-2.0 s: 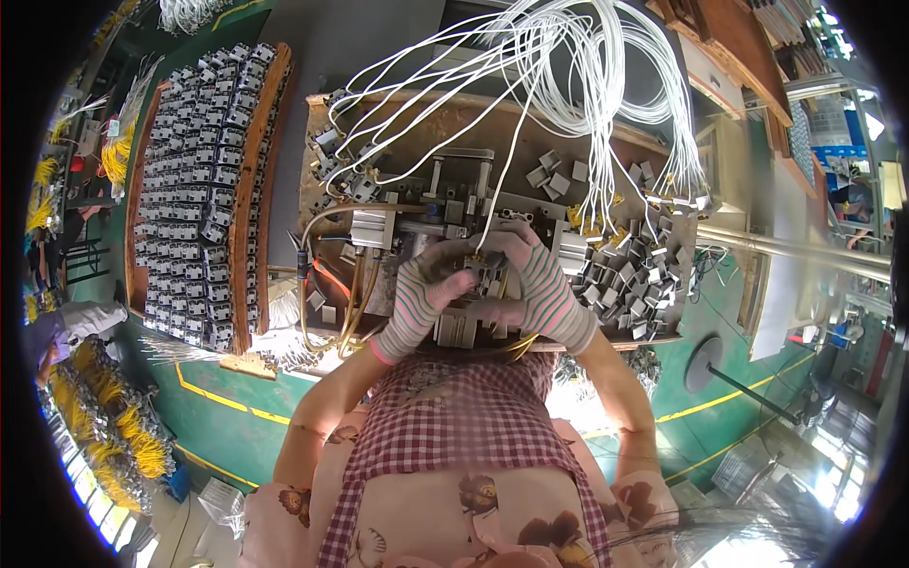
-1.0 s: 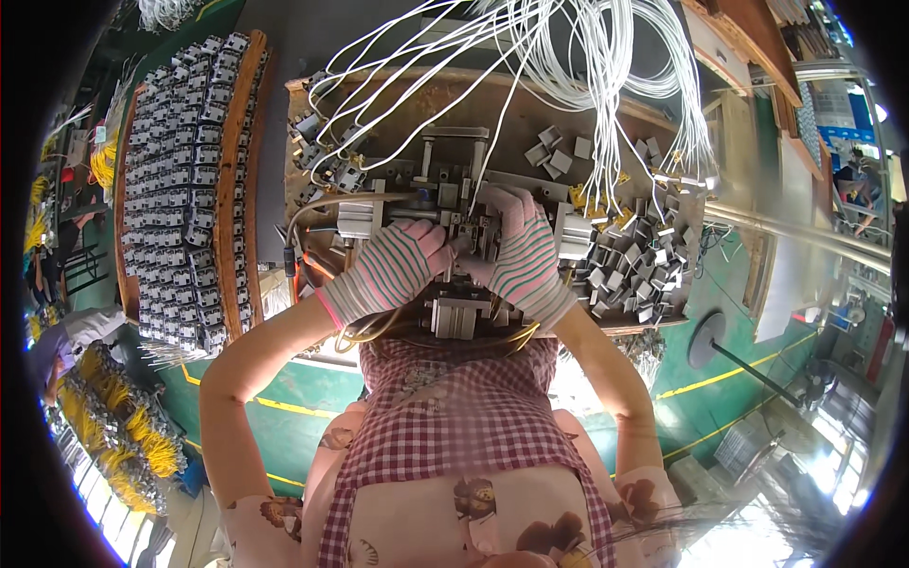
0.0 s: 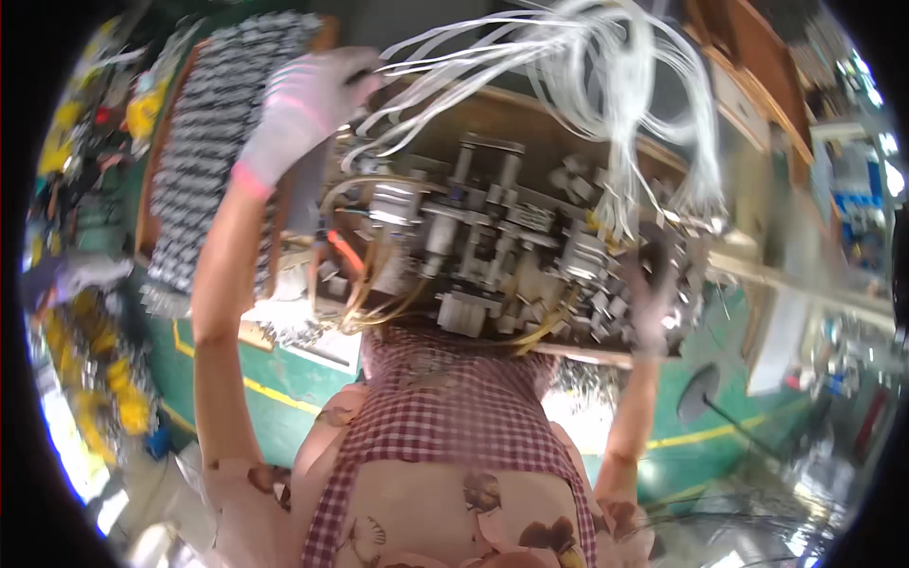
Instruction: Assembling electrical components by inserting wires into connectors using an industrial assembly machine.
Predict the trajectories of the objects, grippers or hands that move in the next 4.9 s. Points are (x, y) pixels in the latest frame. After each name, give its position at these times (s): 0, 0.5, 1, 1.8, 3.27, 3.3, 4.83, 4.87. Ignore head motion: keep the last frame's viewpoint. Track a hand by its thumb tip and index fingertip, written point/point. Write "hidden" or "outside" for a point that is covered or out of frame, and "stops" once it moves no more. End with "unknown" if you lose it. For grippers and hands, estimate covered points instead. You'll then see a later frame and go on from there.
grey switch block: hidden (144, 220) (137, 218) (481, 281) (494, 250) (496, 250) hidden hidden
white wire with yellow connector: (625, 216) (610, 215) (646, 223) (534, 234) (530, 189) (530, 189) hidden hidden
grey switch block: hidden hidden hidden hidden hidden hidden (227, 207) (267, 221)
white wire with yellow connector: hidden hidden hidden hidden hidden hidden (598, 216) (579, 243)
left hand: (392, 93)/(391, 83) (158, 206)/(150, 192) (139, 215)/(138, 202) (486, 319)/(499, 241) (479, 263)/(492, 232) (484, 258)/(496, 225) (193, 243)/(207, 192) (234, 257)/(250, 197)
right hand: (624, 254)/(635, 236) (614, 311)/(614, 294) (635, 294)/(635, 262) (492, 301)/(512, 257) (597, 222)/(607, 222) (604, 222)/(614, 221) (571, 313)/(582, 275) (548, 321)/(558, 274)

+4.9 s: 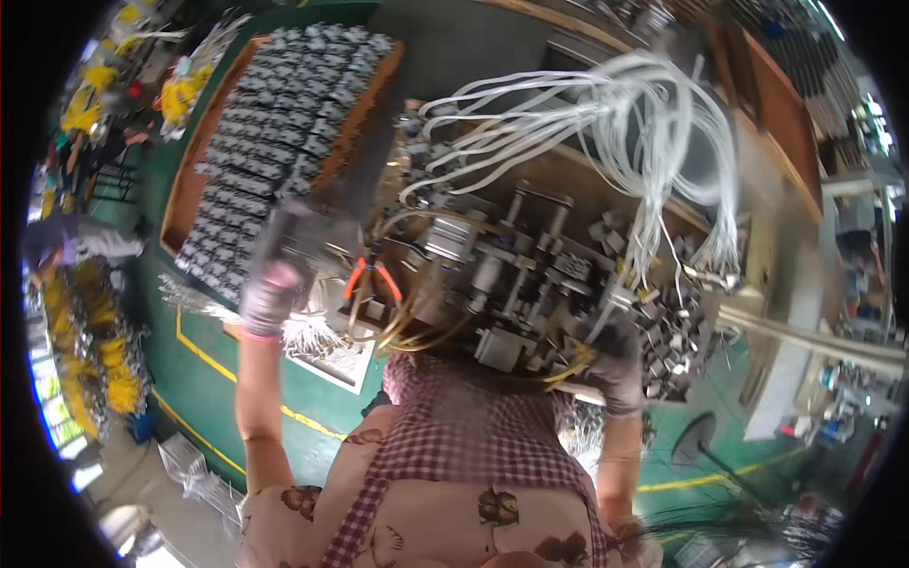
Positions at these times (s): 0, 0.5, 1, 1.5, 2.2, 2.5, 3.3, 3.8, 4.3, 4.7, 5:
grey switch block: (324, 236) (540, 318) (522, 322) (529, 302) (525, 287) (529, 289) hidden hidden hidden hidden hidden
white wire with yellow connector: (612, 291) (584, 271) (579, 278) (565, 250) (559, 234) (565, 235) hidden hidden hidden hidden hidden
grey switch block: hidden hidden hidden hidden hidden hidden (181, 188) (165, 190) (505, 298) (522, 309) (508, 319)
white wire with yellow connector: hidden hidden hidden hidden (642, 244) (658, 264) (677, 267) (639, 266) (647, 322) (575, 269) (568, 274)
left hand: (289, 266)/(306, 208) (539, 365)/(559, 276) (518, 361)/(542, 287) (532, 313)/(526, 280) (495, 303)/(525, 283) (503, 303)/(534, 277) (190, 174)/(186, 165) (159, 178)/(169, 171) (511, 336)/(520, 264) (527, 354)/(536, 264) (490, 343)/(531, 286)
right hand: (577, 360)/(590, 318) (545, 340)/(569, 307) (532, 343)/(558, 306) (518, 330)/(542, 281) (618, 283)/(637, 261) (655, 300)/(661, 291) (650, 334)/(648, 317) (624, 340)/(619, 327) (642, 370)/(631, 324) (530, 330)/(555, 295) (517, 339)/(545, 301)

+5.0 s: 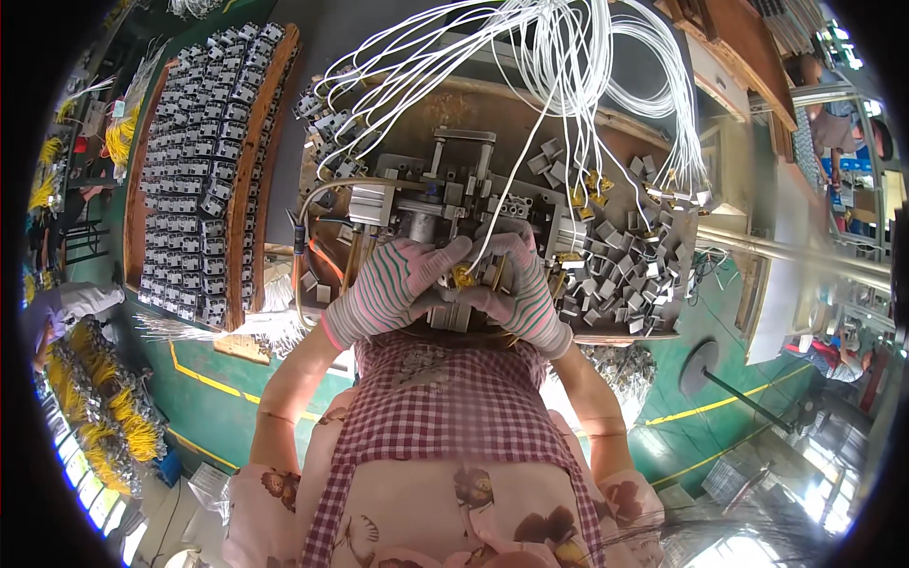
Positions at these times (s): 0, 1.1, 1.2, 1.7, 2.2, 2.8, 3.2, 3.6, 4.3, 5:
grey switch block: (446, 277) (465, 240) (464, 239) (468, 227) hidden hidden hidden hidden hidden hidden
white wire with yellow connector: (496, 216) (493, 172) (493, 172) (507, 165) hidden hidden hidden hidden hidden hidden
grey switch block: hidden hidden hidden hidden (134, 180) (116, 194) (455, 257) (463, 265) (454, 273) (467, 248)
white wire with yellow connector: hidden hidden hidden (593, 209) (590, 203) (598, 216) (514, 205) (511, 207) (502, 211) (489, 179)
left hand: (436, 305)/(461, 237) (432, 266)/(452, 242) (433, 265)/(454, 240) (487, 250)/(478, 206) (140, 163)/(140, 160) (102, 209)/(115, 181) (455, 298)/(461, 226) (467, 319)/(479, 209) (464, 319)/(467, 229) (479, 266)/(467, 227)
right hand: (455, 298)/(475, 250) (469, 257)/(488, 200) (485, 267)/(509, 208) (583, 302)/(582, 286) (586, 287)/(589, 277) (546, 304)/(568, 247) (483, 276)/(502, 237) (481, 283)/(499, 237) (473, 296)/(486, 248) (465, 283)/(481, 219)

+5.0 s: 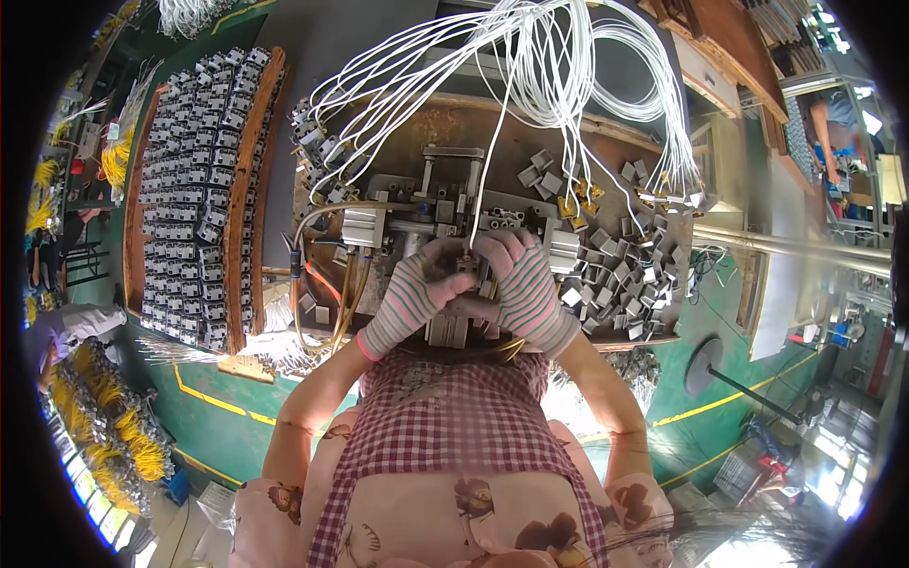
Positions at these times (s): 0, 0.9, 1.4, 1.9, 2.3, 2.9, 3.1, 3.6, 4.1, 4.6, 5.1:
grey switch block: hidden hidden hidden (132, 216) (146, 213) (387, 270) (446, 284) (451, 283) (457, 301) (460, 260) (463, 255)
white wire with yellow connector: hidden (573, 172) (574, 213) (600, 205) (683, 172) (535, 229) (525, 252) (514, 221) (500, 233) (483, 190) (486, 185)
left hand: (474, 283)/(461, 244) (422, 288)/(449, 260) (466, 265)/(471, 238) (128, 196)/(131, 193) (139, 201)/(142, 197) (390, 311)/(383, 234) (454, 321)/(451, 253) (454, 310)/(470, 244) (470, 321)/(451, 261) (449, 285)/(452, 240) (434, 287)/(449, 258)
right hand: (461, 300)/(473, 236) (563, 206)/(581, 188) (563, 325)/(577, 269) (590, 283)/(583, 259) (740, 271)/(730, 241) (546, 316)/(525, 282) (508, 331)/(498, 278) (466, 303)/(487, 256) (465, 319)/(477, 263) (466, 284)/(471, 227) (460, 268)/(483, 215)

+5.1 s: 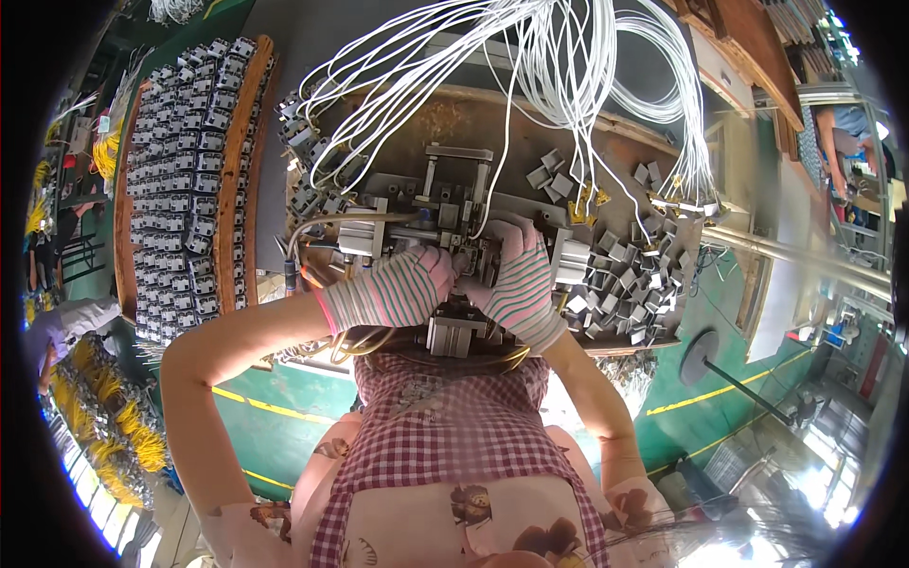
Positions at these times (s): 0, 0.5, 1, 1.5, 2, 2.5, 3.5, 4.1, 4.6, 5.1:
grey switch block: (466, 261) (469, 258) (267, 157) hidden hidden hidden hidden hidden hidden hidden
white wire with yellow connector: (491, 187) (497, 187) (333, 113) hidden hidden hidden hidden hidden hidden hidden
grey switch block: hidden hidden hidden (141, 201) (112, 211) (473, 295) (452, 296) (461, 295) (461, 268) (463, 263)
white wire with yellow connector: hidden (589, 163) (623, 212) (599, 219) (599, 232) (536, 235) (507, 234) (497, 224) (485, 192) (491, 186)
left hand: (436, 293)/(451, 262) (444, 285)/(460, 245) (283, 175)/(278, 144) (136, 188)/(144, 187) (99, 237)/(109, 192) (477, 353)/(469, 227) (469, 344)/(446, 239) (459, 325)/(452, 262) (437, 301)/(458, 268) (420, 290)/(452, 260)
right hand: (463, 276)/(489, 223) (578, 202)/(593, 196) (601, 288)/(610, 261) (582, 284)/(574, 268) (587, 316)/(580, 273) (489, 324)/(510, 270) (466, 318)/(480, 270) (464, 337)/(472, 273) (464, 288)/(472, 237) (461, 275)/(489, 225)

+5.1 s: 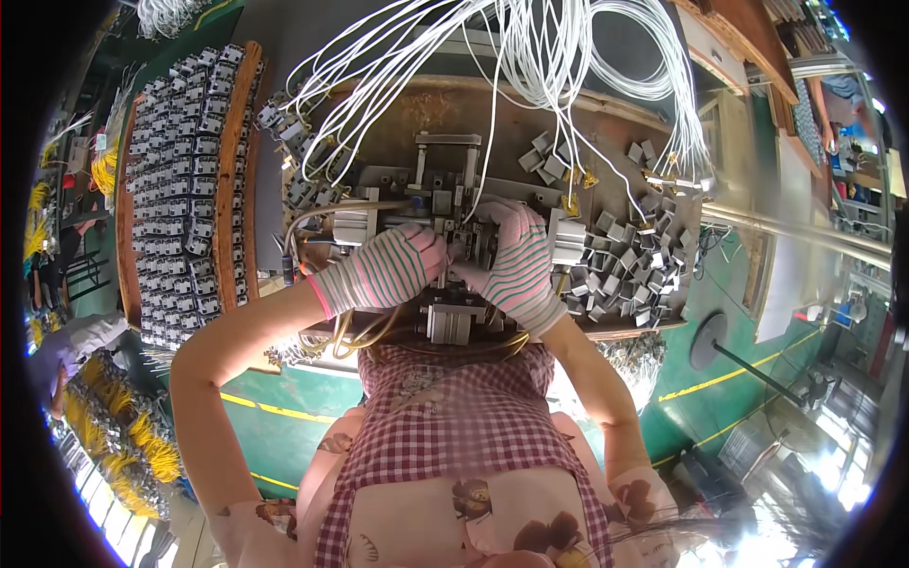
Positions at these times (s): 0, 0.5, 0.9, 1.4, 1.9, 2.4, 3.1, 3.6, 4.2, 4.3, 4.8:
grey switch block: (460, 248) (469, 242) (279, 140) hidden hidden hidden hidden hidden hidden hidden hidden
white wire with yellow connector: (484, 170) (493, 171) (339, 96) hidden hidden hidden hidden hidden hidden hidden hidden
grey switch block: hidden hidden hidden (128, 212) (96, 222) (467, 274) (458, 278) (461, 267) (456, 246) (457, 246) (462, 241)
white wire with yellow connector: hidden (580, 147) (603, 212) (679, 133) (564, 197) (544, 211) (510, 211) (479, 191) (472, 168) (473, 168) (480, 169)
left hand: (419, 278)/(450, 247) (474, 252)/(469, 196) (287, 152)/(284, 131) (133, 188)/(137, 189) (93, 228)/(99, 205) (471, 314)/(468, 223) (468, 312)/(472, 223) (464, 279)/(453, 236) (426, 278)/(455, 247) (426, 278)/(456, 247) (443, 260)/(457, 216)
right hand: (459, 260)/(483, 207) (576, 192)/(584, 175) (599, 301)/(601, 269) (722, 271)/(699, 271) (540, 307)/(523, 266) (501, 287)/(516, 254) (480, 296)/(489, 253) (461, 301)/(471, 240) (460, 260)/(473, 207) (467, 253)/(475, 205) (592, 249)/(588, 223)

